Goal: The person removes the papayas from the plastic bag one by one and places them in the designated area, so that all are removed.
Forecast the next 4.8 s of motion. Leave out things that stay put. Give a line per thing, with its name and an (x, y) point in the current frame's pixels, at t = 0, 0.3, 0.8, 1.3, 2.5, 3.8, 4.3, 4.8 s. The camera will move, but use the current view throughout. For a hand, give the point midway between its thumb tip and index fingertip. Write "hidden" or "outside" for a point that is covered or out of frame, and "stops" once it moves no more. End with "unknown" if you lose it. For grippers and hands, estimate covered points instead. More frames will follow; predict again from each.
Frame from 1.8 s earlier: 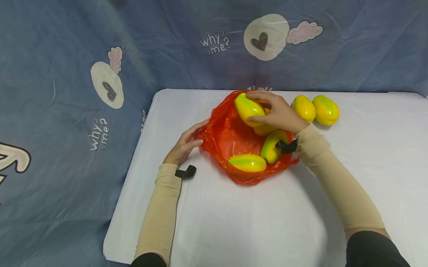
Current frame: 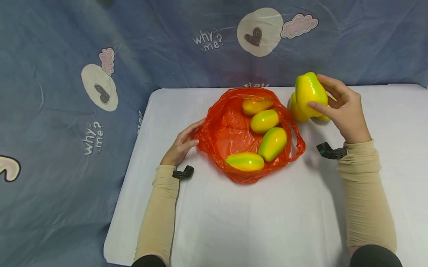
yellow-green papaya: (311, 94) (326, 93) (339, 92) (358, 94) (350, 105) stops
right hand: (306, 92) (321, 90) (335, 89) (354, 90) (345, 99) stops

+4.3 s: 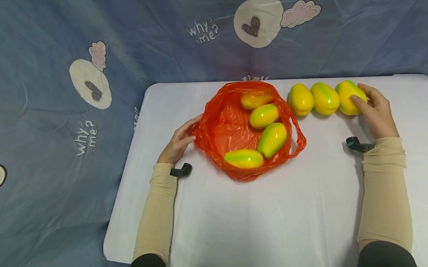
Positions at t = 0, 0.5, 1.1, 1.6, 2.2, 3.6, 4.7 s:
right hand: (348, 91) (348, 91) (347, 91) (348, 91) (361, 83) (305, 93) (233, 146)

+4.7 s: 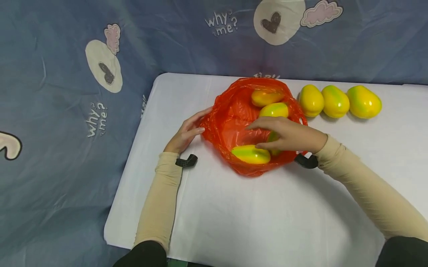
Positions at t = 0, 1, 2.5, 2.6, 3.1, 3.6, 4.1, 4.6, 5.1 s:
yellow-green papaya: (251, 154) (250, 155) (252, 142) (254, 140) (266, 125) (292, 111) (313, 105) (340, 98) (364, 94)
right hand: (245, 141) (234, 159) (237, 144) (238, 142) (254, 124) (281, 109) (304, 99) (331, 91) (358, 85)

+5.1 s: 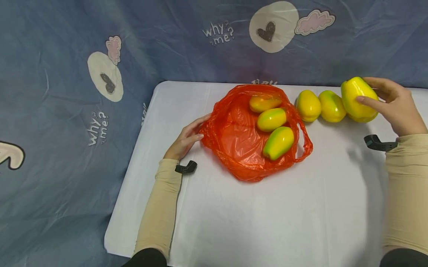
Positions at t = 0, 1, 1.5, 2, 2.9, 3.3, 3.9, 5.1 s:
yellow-green papaya: (360, 98) (399, 95) (391, 104) (388, 105) (383, 108) stops
right hand: (353, 90) (393, 85) (381, 93) unknown

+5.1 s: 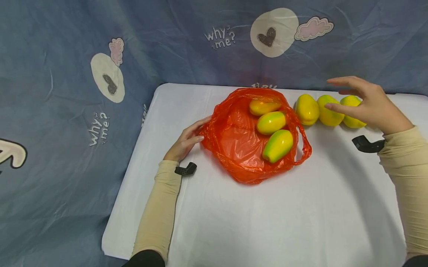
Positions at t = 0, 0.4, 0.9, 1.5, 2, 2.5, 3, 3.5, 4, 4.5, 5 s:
yellow-green papaya: (278, 146) (278, 146) (278, 146) (277, 147) (274, 146) (271, 149) (269, 153) (267, 153) (266, 153) (266, 142) (273, 133)
right hand: (319, 96) (295, 114) (275, 131) (271, 139) (267, 144) (262, 147) (262, 151) (261, 153) (259, 152) (263, 142) (273, 134)

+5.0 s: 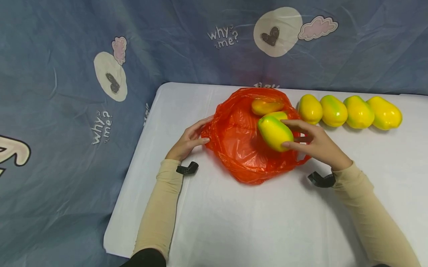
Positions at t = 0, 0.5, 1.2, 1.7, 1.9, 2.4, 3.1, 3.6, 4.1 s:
yellow-green papaya: (276, 133) (293, 129) (311, 129) (315, 136) (315, 138) (316, 141) stops
right hand: (275, 134) (293, 131) (312, 132) (314, 136) (314, 138) (315, 140) stops

